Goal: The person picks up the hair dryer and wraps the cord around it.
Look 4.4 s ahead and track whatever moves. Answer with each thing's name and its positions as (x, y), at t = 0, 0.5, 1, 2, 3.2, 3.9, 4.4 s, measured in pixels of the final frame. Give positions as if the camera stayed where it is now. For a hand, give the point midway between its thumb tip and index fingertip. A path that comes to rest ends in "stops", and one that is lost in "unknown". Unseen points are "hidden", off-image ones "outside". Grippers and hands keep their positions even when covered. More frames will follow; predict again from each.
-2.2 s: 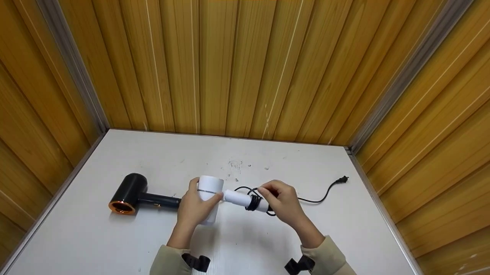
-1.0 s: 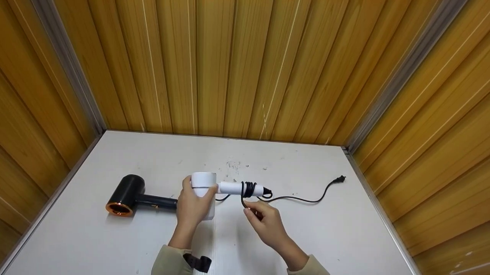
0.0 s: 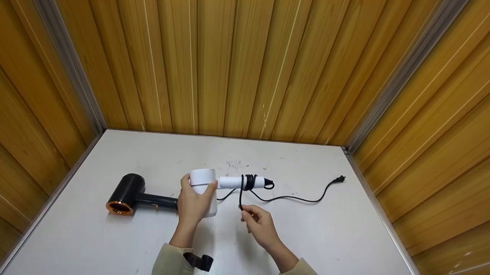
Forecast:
white hair dryer: (220, 184) (221, 184) (222, 184) (228, 196) (228, 203) stops
left hand: (206, 180) (207, 182) (209, 182) (218, 188) (220, 194) (219, 194) (217, 191)
right hand: (244, 213) (244, 213) (246, 213) (262, 208) (271, 198) (270, 196) (265, 198)

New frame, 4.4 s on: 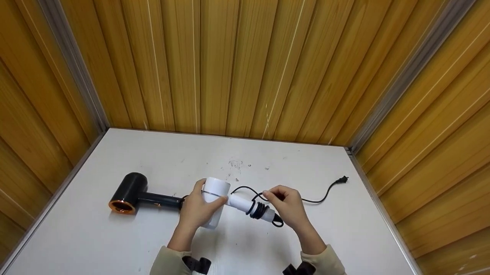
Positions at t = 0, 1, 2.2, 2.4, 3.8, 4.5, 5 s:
white hair dryer: (230, 201) (228, 190) (231, 191) (231, 192) (237, 210) (240, 208) (248, 191)
left hand: (220, 191) (215, 183) (219, 186) (220, 186) (235, 197) (240, 195) (233, 180)
right hand: (268, 199) (258, 205) (247, 209) (248, 208) (259, 215) (251, 217) (259, 203)

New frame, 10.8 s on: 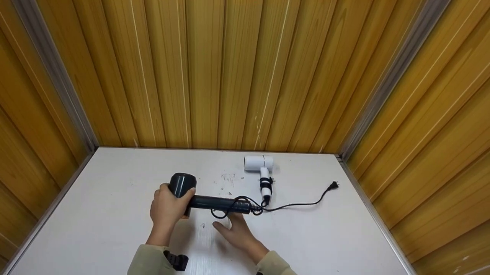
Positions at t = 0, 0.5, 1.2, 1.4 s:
right hand: (219, 214) (222, 226) (243, 233) (249, 232)

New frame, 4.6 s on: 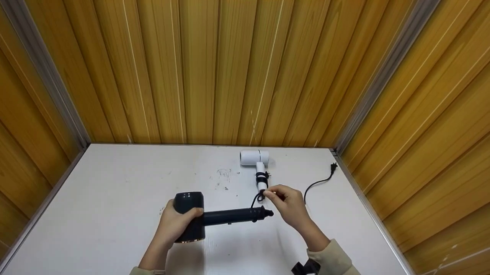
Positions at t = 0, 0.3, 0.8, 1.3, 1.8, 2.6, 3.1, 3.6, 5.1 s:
dark hair dryer with orange rim: (207, 218) (206, 215) (203, 211) (202, 208) (202, 208) (202, 211) (204, 217) (203, 219) (205, 226)
right hand: (270, 196) (267, 206) (259, 220) (255, 227) (252, 229) (250, 233) (253, 234) (258, 221) (256, 213)

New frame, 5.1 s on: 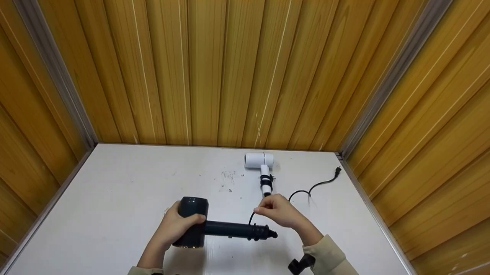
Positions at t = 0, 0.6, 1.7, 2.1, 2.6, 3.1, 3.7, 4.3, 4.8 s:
dark hair dryer with orange rim: (209, 228) (208, 224) (204, 215) (203, 214) (202, 211) (202, 210) (204, 213) (205, 214) (208, 217)
left hand: (202, 213) (200, 210) (191, 205) (191, 205) (189, 204) (189, 203) (192, 204) (193, 204) (197, 206)
right hand: (260, 216) (260, 219) (260, 224) (260, 228) (259, 234) (257, 237) (253, 235) (253, 228) (252, 227)

